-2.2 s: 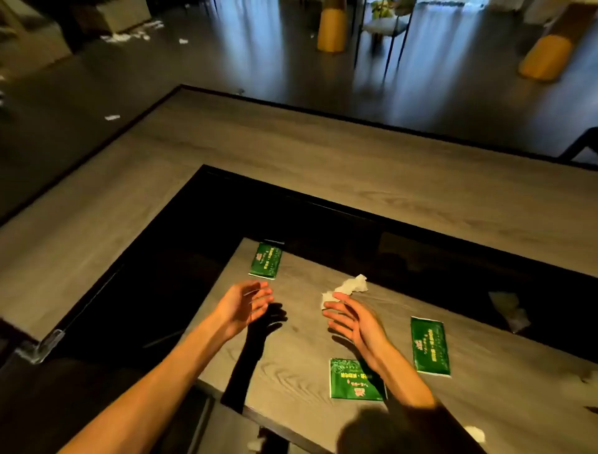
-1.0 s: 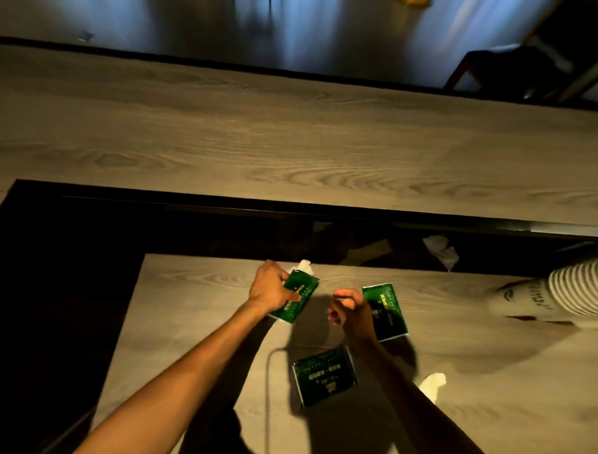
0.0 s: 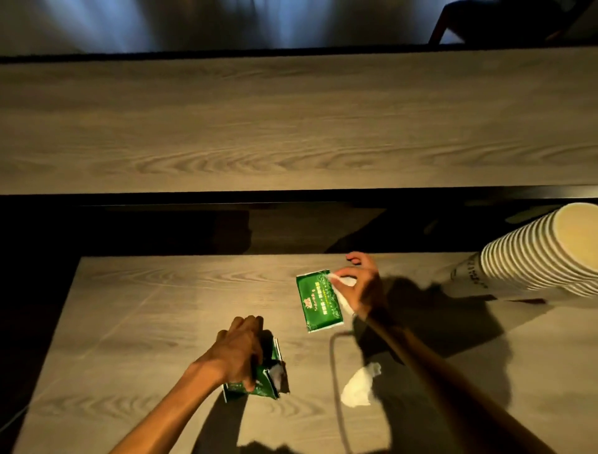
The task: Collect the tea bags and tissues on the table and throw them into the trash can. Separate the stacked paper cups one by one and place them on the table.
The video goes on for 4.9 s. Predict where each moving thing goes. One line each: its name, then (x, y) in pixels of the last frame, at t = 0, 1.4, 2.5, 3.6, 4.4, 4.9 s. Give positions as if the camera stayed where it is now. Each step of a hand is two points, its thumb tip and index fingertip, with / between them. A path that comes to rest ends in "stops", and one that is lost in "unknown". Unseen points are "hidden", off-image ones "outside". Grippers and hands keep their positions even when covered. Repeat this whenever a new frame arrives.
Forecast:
green tea bag packet: (265, 360) (386, 407) outside outside hidden hidden
green tea bag packet: (254, 384) (375, 408) hidden hidden hidden hidden
green tea bag packet: (319, 301) (422, 353) outside outside hidden hidden
crumpled white tissue: (278, 375) (410, 419) outside outside hidden hidden
crumpled white tissue: (343, 289) (433, 374) outside outside outside hidden
crumpled white tissue: (360, 386) (423, 389) hidden hidden hidden hidden
left hand: (256, 388)/(263, 363) (369, 397)/(384, 395) outside outside outside outside
right hand: (333, 278)/(337, 277) (415, 362)/(430, 370) outside outside outside outside

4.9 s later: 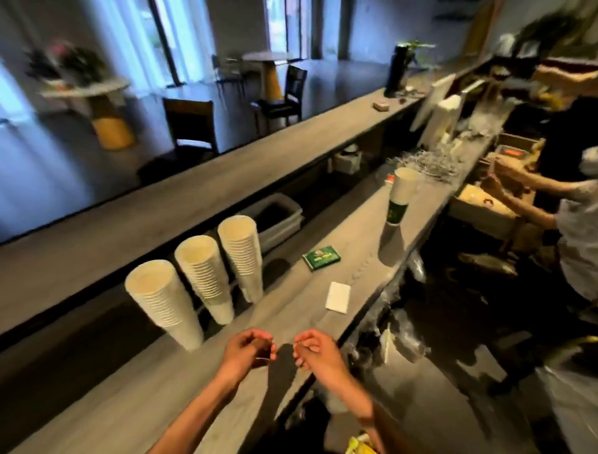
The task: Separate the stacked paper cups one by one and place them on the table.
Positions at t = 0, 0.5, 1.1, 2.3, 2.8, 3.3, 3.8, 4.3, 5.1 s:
stack of white paper cups: (165, 303) (165, 303) (113, 332) hidden hidden hidden hidden hidden hidden
left hand: (266, 345)/(271, 345) (183, 329)/(145, 315) (144, 348)/(113, 325) unknown
right hand: (297, 352)/(298, 349) (213, 332)/(211, 329) (163, 357)/(171, 320) unknown

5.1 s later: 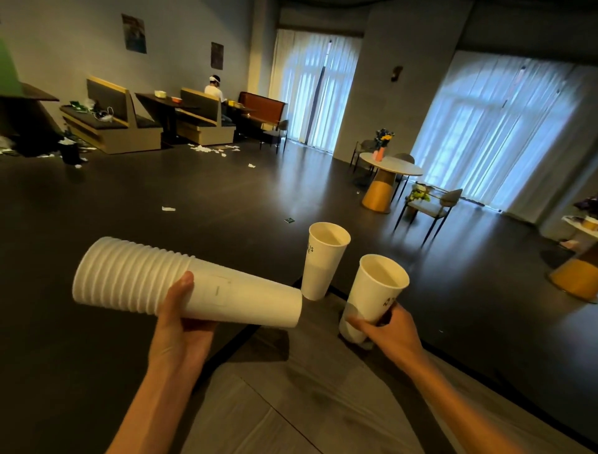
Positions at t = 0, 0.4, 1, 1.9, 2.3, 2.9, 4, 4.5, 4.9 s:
stack of white paper cups: (187, 286) (240, 299) (348, 326) (318, 254) (380, 283) (536, 357) (483, 254) outside outside
white paper cup: (374, 297) (368, 282) (376, 284) stops
white paper cup: hidden hidden hidden (427, 318) (423, 306) hidden (582, 384) stops
white paper cup: hidden hidden hidden hidden hidden hidden (475, 345) (560, 394) (560, 394)
left hand: (194, 279)/(187, 268) (249, 300)/(230, 280) (373, 329)/(333, 292) (347, 258)/(311, 232) (419, 294)/(363, 253) outside/(521, 305) (557, 259)/(457, 219) outside outside
right hand: (348, 323)/(371, 294) (345, 302)/(369, 279) (377, 358)/(371, 352) (399, 334)/(422, 309) (394, 337)/(415, 306) (575, 439)/(529, 395) (456, 376)/(476, 337) outside outside

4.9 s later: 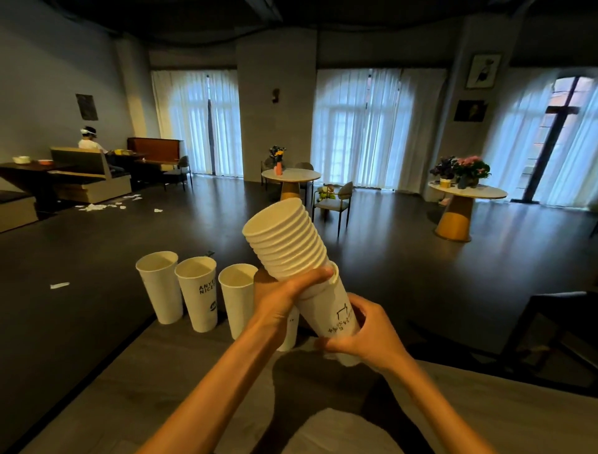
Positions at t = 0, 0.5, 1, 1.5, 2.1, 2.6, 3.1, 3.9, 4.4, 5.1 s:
stack of white paper cups: (297, 262) (235, 225) (279, 242) (401, 306) (325, 237) (352, 251) (487, 318) (405, 244) (430, 254) (591, 342)
white paper cup: (332, 314) (333, 319) (330, 332) (354, 324) stops
white paper cup: hidden hidden hidden hidden (394, 333) (386, 335) (427, 330) stops
white paper cup: hidden hidden hidden hidden hidden hidden hidden (446, 343) (443, 346) (499, 348)
left hand: (329, 277)/(302, 251) (252, 218)/(235, 204) (294, 237)/(283, 217) (436, 294)/(403, 264) (345, 225)/(319, 214) (372, 243)/(349, 224) (542, 329)/(481, 274) (428, 232)/(394, 217) (458, 246)/(417, 221) outside/(588, 297)
right hand: (317, 346)/(325, 301) (313, 343)/(333, 312) (331, 356)/(347, 320) (409, 359)/(401, 324) (374, 355)/(391, 323) (370, 353)/(382, 322) (524, 400)/(493, 326) (430, 361)/(449, 327) (437, 376)/(455, 328) (592, 409)/(584, 358)

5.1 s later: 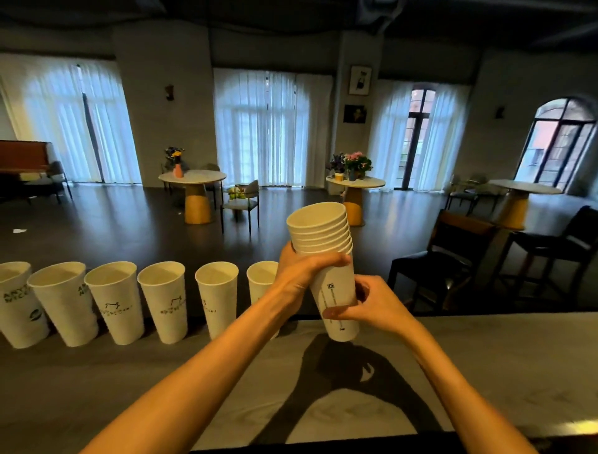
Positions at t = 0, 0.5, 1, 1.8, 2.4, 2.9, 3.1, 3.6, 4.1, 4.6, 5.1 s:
stack of white paper cups: (327, 269) (283, 204) (297, 220) (386, 263) (327, 213) (381, 238) (425, 261) (403, 228) (382, 201) (394, 225) (464, 300)
white paper cup: hidden hidden hidden hidden hidden hidden hidden (409, 274) (394, 296) (388, 306) (388, 306)
left hand: (344, 261)/(324, 237) (297, 191)/(275, 176) (312, 211)/(293, 189) (412, 260)/(385, 230) (336, 193)/(313, 180) (402, 219)/(373, 200) (456, 243)/(418, 220) (428, 227)/(397, 209) (399, 177)/(372, 166) (422, 195)/(387, 177) (514, 284)/(468, 243)
right hand: (328, 316)/(330, 282) (300, 321)/(320, 296) (301, 319)/(319, 294) (375, 312)/(384, 277) (337, 319)/(354, 294) (400, 339)/(402, 276) (426, 308)/(424, 268) (392, 297)/(413, 273) (378, 318)/(396, 293) (414, 347)/(430, 289) (444, 347)/(457, 290)

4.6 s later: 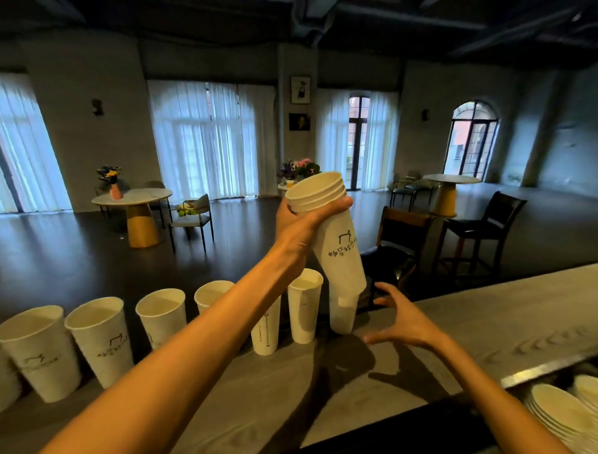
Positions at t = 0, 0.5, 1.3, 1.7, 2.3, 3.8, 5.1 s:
stack of white paper cups: (329, 232) (393, 295) (364, 223) (392, 220) (457, 239) (443, 213) (482, 241)
white paper cup: hidden hidden (399, 284) (392, 285) (418, 271) stops
left hand: (347, 203)/(320, 188) (426, 276)/(390, 243) (368, 195)/(340, 196) (398, 198)/(362, 193) (471, 225)/(437, 210) (440, 187)/(410, 194) (490, 211)/(463, 220)
right hand: (364, 343)/(374, 285) (382, 341)/(389, 286) (377, 307)/(386, 282) (373, 305)/(381, 284) (465, 283)/(457, 243) (429, 310)/(428, 277) (476, 272)/(495, 249)

